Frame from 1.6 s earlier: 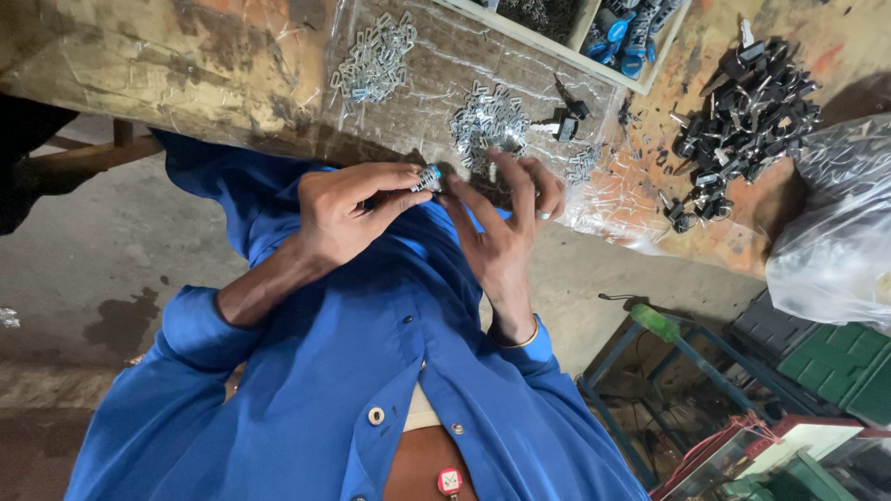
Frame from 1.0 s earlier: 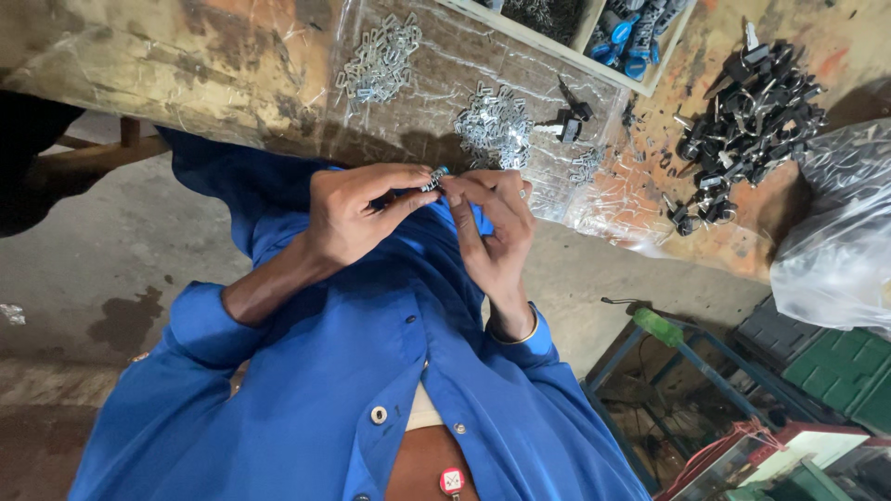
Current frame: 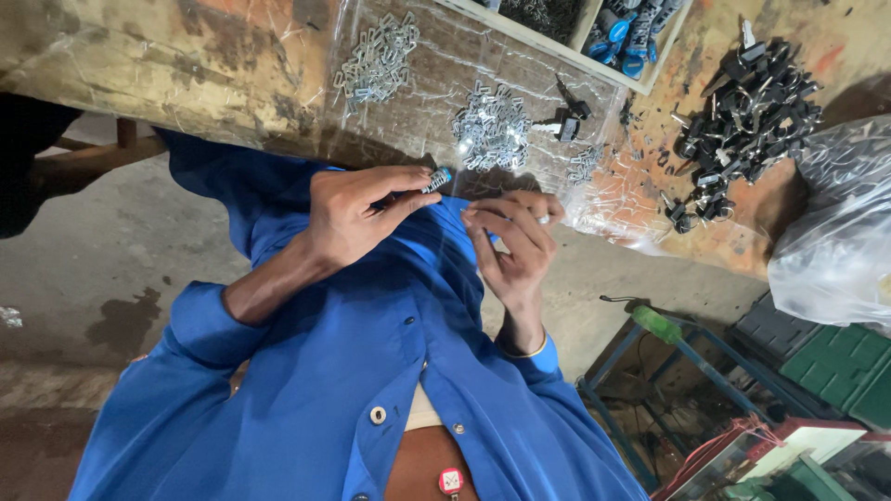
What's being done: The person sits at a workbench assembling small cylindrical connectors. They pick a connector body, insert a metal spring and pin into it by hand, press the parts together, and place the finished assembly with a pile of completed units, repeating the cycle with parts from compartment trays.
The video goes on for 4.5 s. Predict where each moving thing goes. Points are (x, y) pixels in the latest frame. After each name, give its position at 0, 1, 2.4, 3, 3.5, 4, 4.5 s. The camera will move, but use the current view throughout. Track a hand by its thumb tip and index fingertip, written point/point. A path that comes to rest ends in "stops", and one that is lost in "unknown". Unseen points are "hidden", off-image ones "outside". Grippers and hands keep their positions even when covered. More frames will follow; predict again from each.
grey lock cylinder with blue cap: (437, 180) (452, 215) (477, 299) (683, 163) hidden hidden hidden
pair of black-headed keys: hidden hidden hidden hidden hidden (629, 127) (588, 105)
left hand: (430, 198)/(421, 177) (445, 231)/(451, 209) (447, 230)/(448, 198) (459, 220)/(465, 201) (561, 91)/(568, 70) (607, 38)/(607, 13) (629, 3)/outside
right hand: (464, 218)/(470, 215) (461, 213)/(470, 204) (523, 288)/(502, 288) (665, 152)/(681, 125) (688, 172)/(696, 164) (629, 142)/(638, 170) (589, 117)/(608, 97)

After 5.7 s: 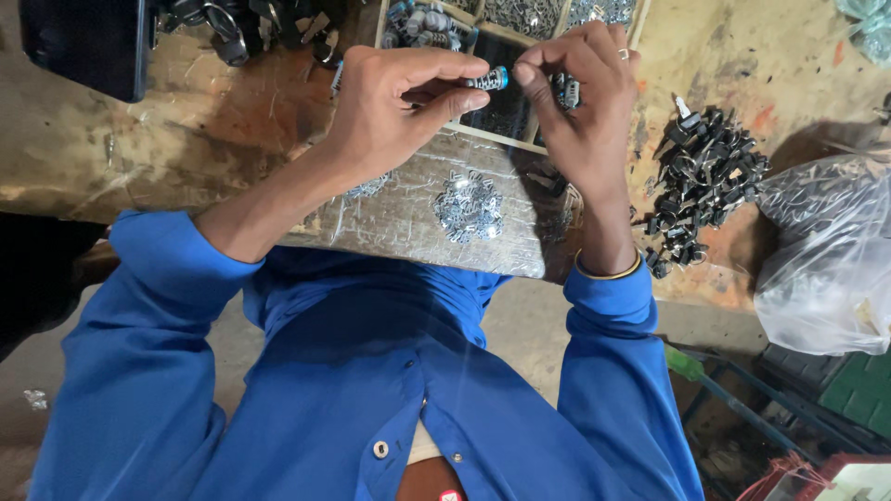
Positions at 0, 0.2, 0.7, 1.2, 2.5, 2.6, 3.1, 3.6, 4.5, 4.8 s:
grey lock cylinder with blue cap: (487, 79) (487, 83) (484, 88) (487, 91) (489, 97) (488, 98) (494, 99) (496, 89) (487, 97) (489, 96)
left hand: (480, 98)/(480, 63) (480, 102)/(481, 67) (484, 107)/(480, 75) (483, 107)/(479, 81) (483, 112)/(481, 82) (483, 111)/(478, 84) (480, 109)/(481, 85) (482, 106)/(481, 75) (478, 104)/(477, 86) (480, 104)/(478, 89)
right hand: (518, 67)/(535, 62) (512, 86)/(519, 75) (505, 85)/(508, 73) (505, 103)/(505, 93) (509, 102)/(506, 87) (505, 102)/(504, 88) (512, 112)/(507, 85) (526, 97)/(527, 87) (495, 90)/(504, 83) (497, 86)/(510, 77)

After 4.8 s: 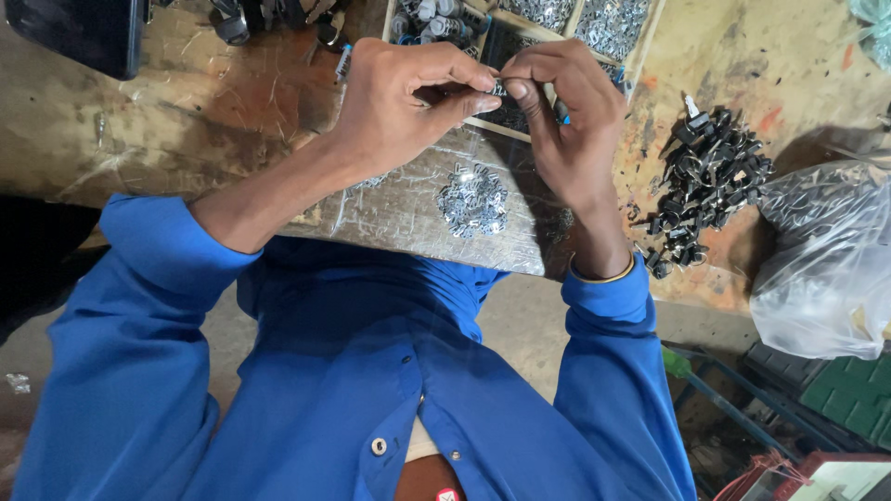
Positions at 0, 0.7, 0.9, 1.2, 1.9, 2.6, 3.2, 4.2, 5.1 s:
left hand: (488, 96)/(487, 80) (487, 94)/(486, 78) (488, 95)/(487, 78) (490, 93)/(485, 76) (490, 94)/(484, 78) (493, 101)/(484, 83) (490, 102)/(486, 84) (488, 100)/(486, 84) (464, 98)/(462, 82)
right hand: (507, 77)/(520, 69) (519, 83)/(511, 64) (514, 86)/(507, 62) (534, 82)/(525, 75) (529, 66)/(533, 60) (507, 75)/(517, 70) (517, 89)/(517, 72) (543, 70)/(533, 40) (544, 198)/(549, 181)

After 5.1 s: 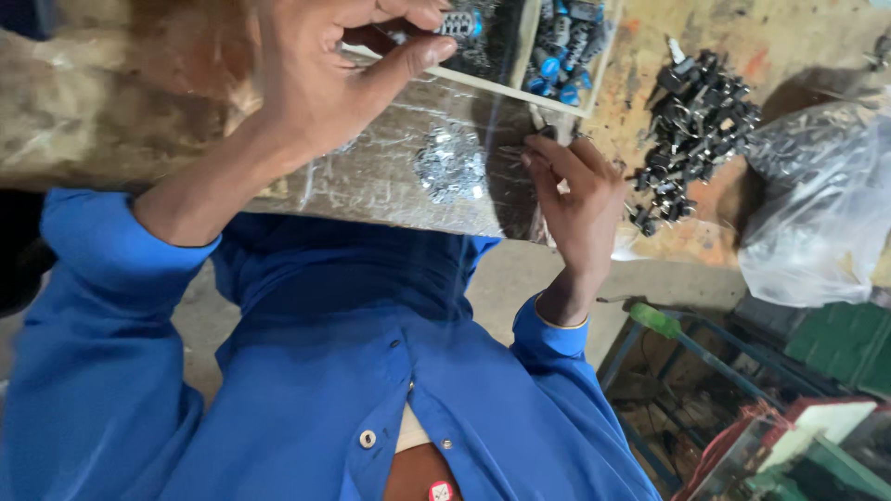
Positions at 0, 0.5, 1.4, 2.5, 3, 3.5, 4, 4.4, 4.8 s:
grey lock cylinder with blue cap: (459, 24) (335, 146) (394, 210) (413, 219) (400, 210) (402, 211) (408, 214) (413, 215) (415, 218)
left hand: (433, 46)/(429, 25) (326, 162)/(305, 147) (389, 230)/(383, 209) (405, 236)/(401, 219) (393, 230)/(387, 210) (394, 230)/(387, 211) (401, 233)/(393, 215) (409, 233)/(401, 214) (410, 235)/(401, 215)
right hand: (527, 157)/(531, 139) (368, 180)/(375, 136) (420, 228)/(426, 217) (433, 228)/(436, 206) (424, 239)/(434, 216) (427, 238)/(425, 220) (442, 238)/(441, 232) (441, 226)/(447, 222) (427, 224)/(452, 213)

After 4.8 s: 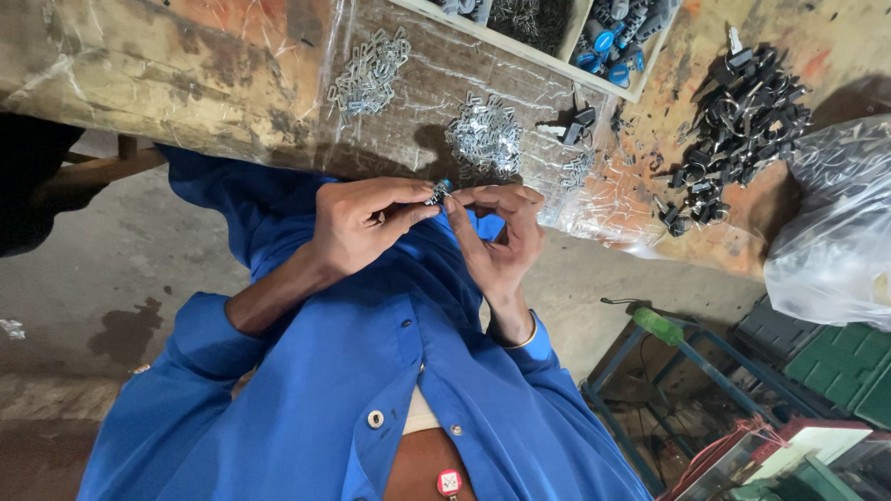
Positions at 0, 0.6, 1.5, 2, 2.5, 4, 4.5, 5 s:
grey lock cylinder with blue cap: (437, 193) (439, 198) (432, 183) (435, 186) (425, 178) (400, 166) (405, 168) (381, 158)
left hand: (430, 211)/(424, 188) (429, 216)/(422, 193) (423, 201)/(416, 182) (427, 205)/(421, 183) (412, 198)/(410, 181) (396, 186)/(384, 163) (393, 191)/(391, 178) (373, 179)/(363, 156)
right hand: (449, 200)/(477, 191) (544, 185)/(561, 171) (461, 211)/(468, 202) (449, 198)/(498, 165) (431, 198)/(438, 191) (423, 186)/(428, 177) (410, 187)/(425, 179) (399, 193)/(424, 137)

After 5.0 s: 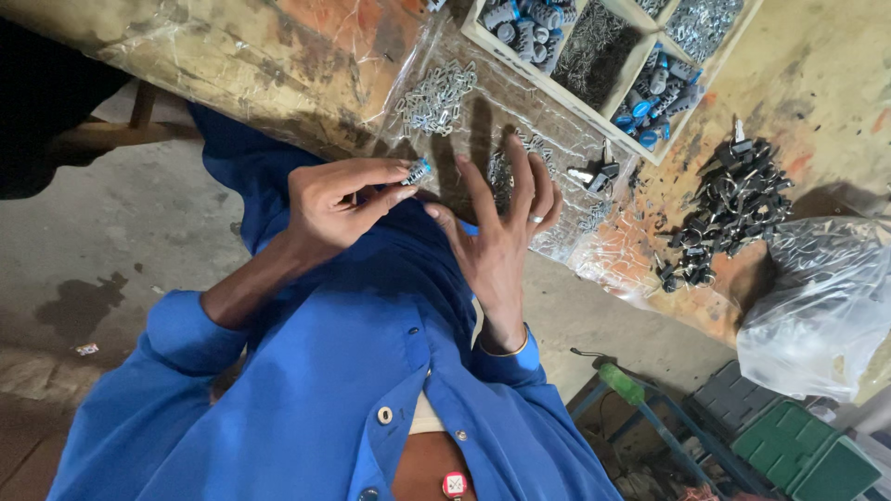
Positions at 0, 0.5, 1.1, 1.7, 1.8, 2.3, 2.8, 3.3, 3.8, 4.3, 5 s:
grey lock cylinder with blue cap: (416, 173) (417, 174) (460, 200) (462, 211) (460, 210) (455, 208) (466, 206) (473, 211) (475, 231) (472, 214) (464, 212)
pair of black-headed keys: (600, 174) (600, 174) (600, 174) (600, 174) (600, 174) (600, 174) (600, 174) (600, 174) (603, 179) (528, 223) (512, 222)
left hand: (405, 190)/(401, 168) (407, 192)/(402, 170) (448, 215)/(449, 194) (448, 224)/(450, 207) (446, 223)/(448, 203) (443, 221)/(444, 201) (455, 222)/(451, 202) (448, 226)/(459, 213) (468, 241)/(477, 220) (467, 217)/(478, 202) (461, 210)/(469, 197)
right hand: (425, 208)/(461, 161) (428, 210)/(449, 173) (469, 219)/(481, 201) (502, 232)/(515, 217) (546, 230)/(567, 220) (511, 252)/(540, 235) (477, 235)/(482, 221) (464, 231)/(492, 204) (565, 194)/(590, 183) (521, 233)/(532, 219) (498, 225)/(509, 212)

